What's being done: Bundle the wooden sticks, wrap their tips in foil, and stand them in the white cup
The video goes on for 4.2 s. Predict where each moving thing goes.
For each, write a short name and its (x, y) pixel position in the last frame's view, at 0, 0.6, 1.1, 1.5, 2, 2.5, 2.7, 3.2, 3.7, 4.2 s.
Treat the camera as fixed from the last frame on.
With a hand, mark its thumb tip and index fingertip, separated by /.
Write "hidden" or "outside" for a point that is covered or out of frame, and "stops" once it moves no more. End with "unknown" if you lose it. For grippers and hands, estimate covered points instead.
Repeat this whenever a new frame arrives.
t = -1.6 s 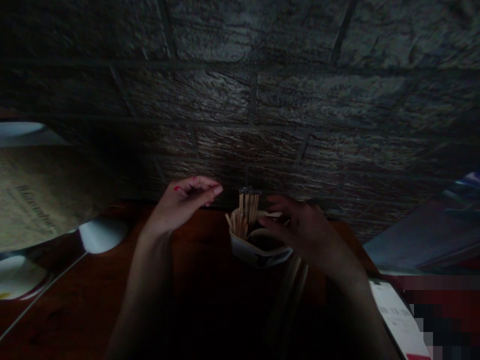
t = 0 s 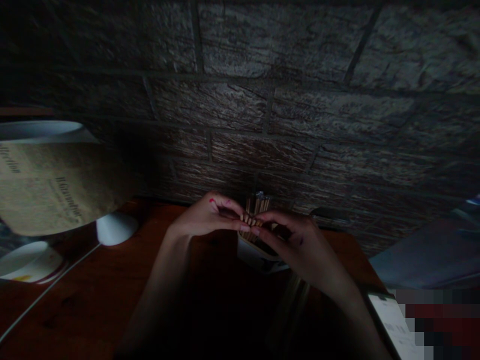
left hand: (246, 230)/(248, 224) (249, 235)/(252, 229) (238, 216)/(244, 204) (237, 191)/(237, 187) (249, 209)/(250, 205) (254, 206)/(255, 204) (255, 209)/(256, 204) (251, 209)/(253, 203) (253, 205)/(253, 200) (255, 209)/(257, 202)
right hand: (254, 230)/(249, 227) (254, 232)/(249, 229) (273, 226)/(267, 217) (279, 213)/(275, 209) (265, 213)/(259, 209) (264, 213)/(258, 210) (265, 214)/(259, 210) (263, 210)/(258, 205) (262, 209)/(258, 209) (261, 211)/(257, 209)

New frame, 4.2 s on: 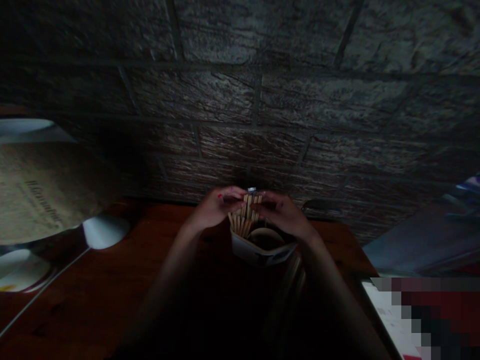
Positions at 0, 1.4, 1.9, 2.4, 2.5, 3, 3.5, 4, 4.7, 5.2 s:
left hand: (246, 205)/(249, 198) (249, 205)/(249, 202) (247, 204)/(246, 206) (249, 204)/(250, 204) (249, 204)/(252, 203) (250, 207)/(254, 205) (251, 208)/(256, 203) (254, 208)/(256, 205) stops

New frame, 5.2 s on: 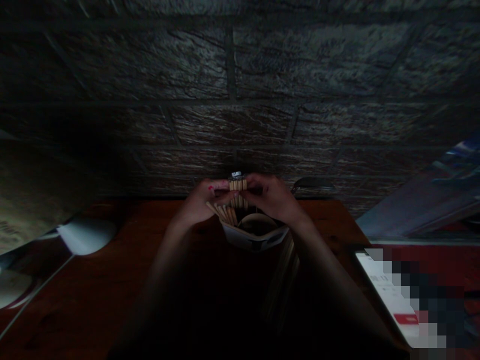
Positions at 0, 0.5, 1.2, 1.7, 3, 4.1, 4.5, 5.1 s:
left hand: (239, 194)/(242, 193) (240, 195)/(243, 195) (242, 199)/(245, 196) (241, 200)/(245, 198) (240, 201)/(245, 198) (226, 200)/(229, 194) (235, 196)/(232, 194) (239, 195)/(241, 188)

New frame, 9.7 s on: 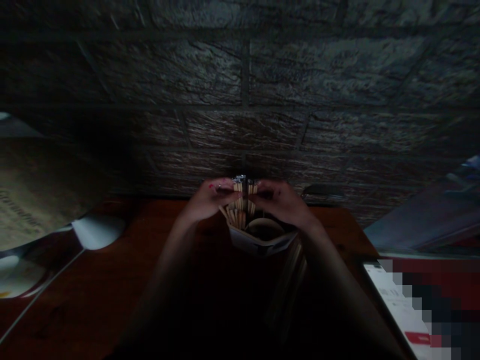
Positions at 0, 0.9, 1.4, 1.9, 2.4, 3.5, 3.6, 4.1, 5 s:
left hand: (245, 195)/(242, 193) (240, 199)/(244, 190) (236, 201)/(237, 192) (235, 201)/(236, 196) (231, 196)/(229, 204) (236, 195)/(239, 199) (237, 194)/(242, 195) (237, 190)/(243, 189) (244, 196)/(246, 192)
right hand: (251, 198)/(247, 196) (248, 201)/(246, 187) (250, 201)/(244, 197) (247, 200)/(241, 195) (244, 200)/(241, 188) (239, 200)/(234, 196) (240, 198)/(234, 198) (243, 195)/(240, 196) (248, 197)/(242, 196)

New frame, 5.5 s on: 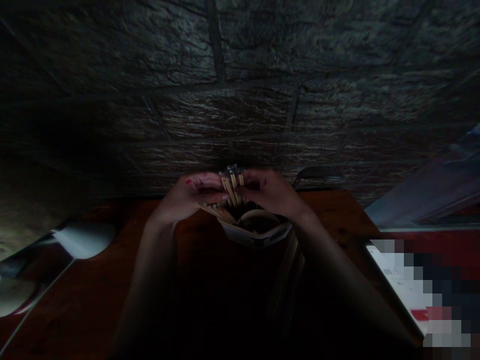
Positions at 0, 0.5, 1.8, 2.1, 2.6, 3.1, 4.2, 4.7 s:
left hand: (232, 197)/(234, 188) (234, 188)/(235, 184) (232, 186)/(238, 179) (232, 188)/(237, 180) (233, 186)/(237, 176) (232, 186)/(237, 179) (225, 189)/(228, 184) (227, 188)/(228, 187)

